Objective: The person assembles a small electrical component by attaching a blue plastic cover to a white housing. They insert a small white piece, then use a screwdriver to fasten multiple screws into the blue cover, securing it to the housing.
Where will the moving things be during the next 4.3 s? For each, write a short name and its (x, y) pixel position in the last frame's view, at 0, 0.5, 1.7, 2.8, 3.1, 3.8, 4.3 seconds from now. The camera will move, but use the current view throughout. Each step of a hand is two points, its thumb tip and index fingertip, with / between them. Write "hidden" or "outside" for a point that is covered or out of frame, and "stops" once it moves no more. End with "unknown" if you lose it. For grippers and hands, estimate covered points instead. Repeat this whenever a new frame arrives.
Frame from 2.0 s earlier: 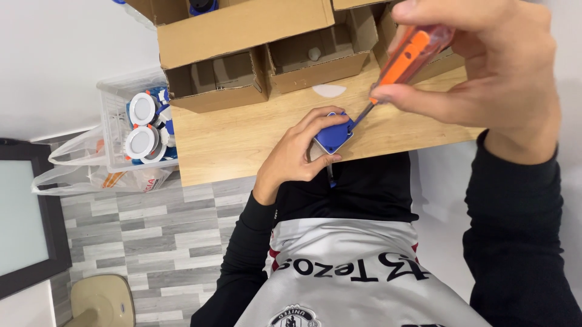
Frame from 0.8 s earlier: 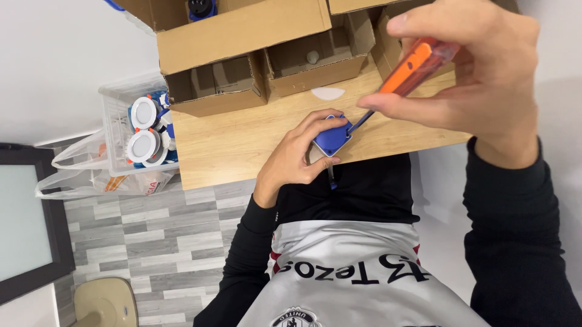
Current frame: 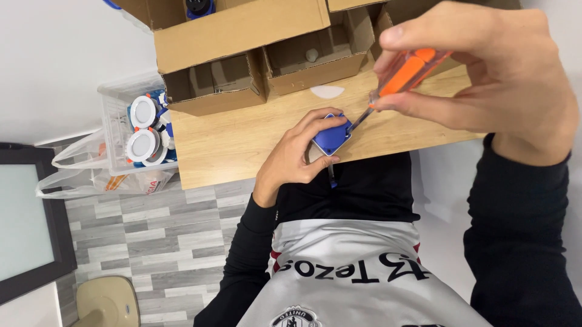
orange-handled screwdriver: (391, 86) (386, 95) (399, 59) (286, 77) (277, 72) (373, 70) (424, 131)
small metal screw: hidden hidden hidden hidden hidden (237, 71) (274, 128)
left hand: (340, 155)/(345, 120) (338, 155)/(344, 119) (346, 158)/(340, 115) (336, 140)/(333, 116) (339, 142)/(333, 117) (312, 149)/(292, 109) (280, 139)/(274, 120)
right hand: (375, 107)/(390, 30) (389, 113)/(379, 47) (452, 44)/(442, 24) (307, 93)/(300, 66) (296, 91)/(292, 59) (398, 78)/(431, 52) (473, 139)/(501, 117)

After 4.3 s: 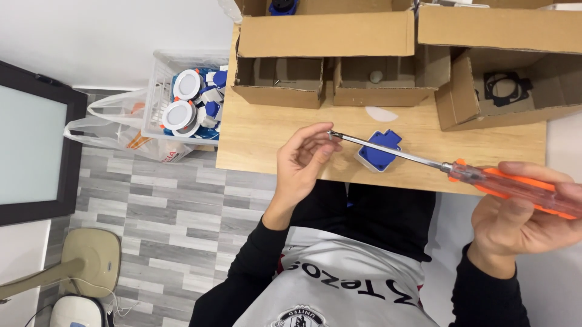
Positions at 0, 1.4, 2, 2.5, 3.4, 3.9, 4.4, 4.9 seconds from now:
orange-handled screwdriver: (477, 177) (512, 181) (533, 155) (509, 143) (510, 153) (498, 156) (503, 156) (503, 152)
white socket housing with blue cover: (380, 151) (380, 153) (383, 163) stops
small metal screw: (330, 134) (379, 201) (417, 172) (425, 172) stops
left hand: (331, 146)/(331, 127) (373, 184)/(384, 165) (388, 183)/(400, 158) (391, 191)/(400, 158) stops
right hand: (528, 198)/(563, 184) (569, 175)/(540, 159) (573, 152)/outside (515, 149)/outside (500, 169)/(550, 103) (451, 157)/(535, 107) (499, 164)/(528, 117) (460, 156)/(541, 104)

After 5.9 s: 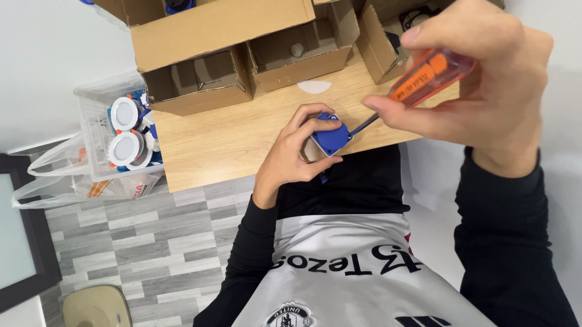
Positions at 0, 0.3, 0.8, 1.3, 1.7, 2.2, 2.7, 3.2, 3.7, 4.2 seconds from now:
orange-handled screwdriver: (407, 91) (408, 93) (399, 98) (401, 98) (402, 106) (404, 96) (401, 99) (395, 91) (392, 98) (395, 106)
right hand: (361, 95)/(417, 37) (351, 108)/(421, 36) (392, 121)/(408, 40) (351, 105)/(399, 48) (413, 120)/(410, 47) (350, 105)/(397, 55) (404, 113)/(407, 44) (370, 101)/(395, 39) (366, 113)/(393, 49) (411, 114)/(405, 46)

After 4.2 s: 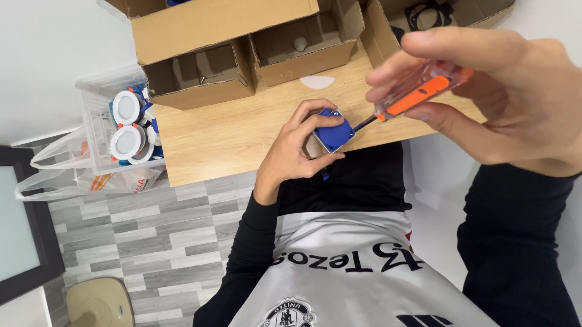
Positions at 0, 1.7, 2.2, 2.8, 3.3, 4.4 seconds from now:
orange-handled screwdriver: (400, 101) (294, 48) (287, 76) (345, 106) (399, 135) (414, 144)
white socket housing with blue cover: (333, 132) (342, 123) (325, 120) (327, 119) (330, 123) (330, 123)
small metal screw: (336, 113) (324, 108) hidden hidden (320, 110) (320, 110)
small metal screw: hidden hidden hidden hidden (261, 130) (277, 145)
left hand: (344, 155)/(342, 121) (343, 140)/(333, 106) (315, 109)/(319, 99) (325, 153)/(310, 111) (252, 146)/(246, 124) (281, 148)/(281, 141)
right hand: (416, 110)/(413, 37) (325, 54)/(332, 18) (305, 93)/(299, 59) unknown

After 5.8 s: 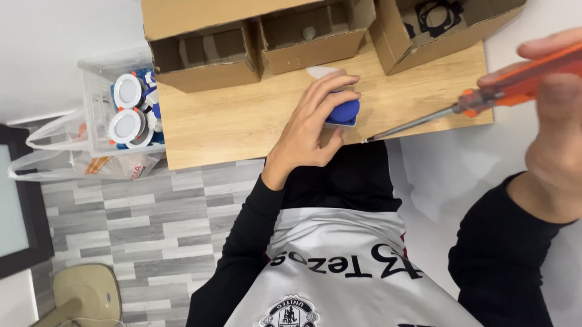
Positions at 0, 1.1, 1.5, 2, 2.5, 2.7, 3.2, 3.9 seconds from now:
orange-handled screwdriver: (486, 97) (433, 52) (439, 56) (447, 66) (443, 61) (443, 63) (447, 74) (440, 62)
small metal screw: (365, 141) (371, 111) stops
left hand: (340, 129)/(358, 97) (360, 140)/(355, 95) stops
right hand: (568, 75)/(520, 50) (441, 55)/(462, 8) (396, 41)/(484, 32) (462, 69)/(483, 24) (404, 68)/(493, 25) (389, 58)/(499, 19) (456, 78)/outside (382, 68)/(489, 12)

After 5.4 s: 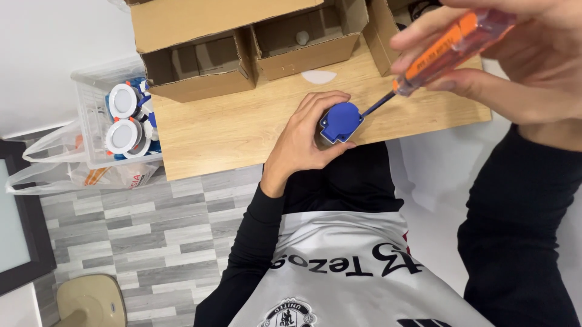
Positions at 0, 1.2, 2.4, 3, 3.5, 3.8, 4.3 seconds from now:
orange-handled screwdriver: (421, 71) (412, 60) (378, 57) (301, 67) (304, 76) (320, 67) (400, 96)
white socket housing with blue cover: (340, 123) (341, 123) (341, 120) (332, 115) (317, 106) (333, 108) (334, 110)
left hand: (357, 146)/(348, 100) (358, 146)/(347, 100) (356, 140)/(343, 102) (331, 115)/(337, 96) (320, 99)/(323, 96) (343, 125)/(335, 88) (283, 137)/(267, 116)
right hand: (432, 81)/(432, 13) (385, 80)/(434, 35) (430, 33)/(408, 33) (316, 75)/(303, 55) (328, 91)/(302, 65) (340, 69)/(334, 50) (448, 102)/(462, 71)

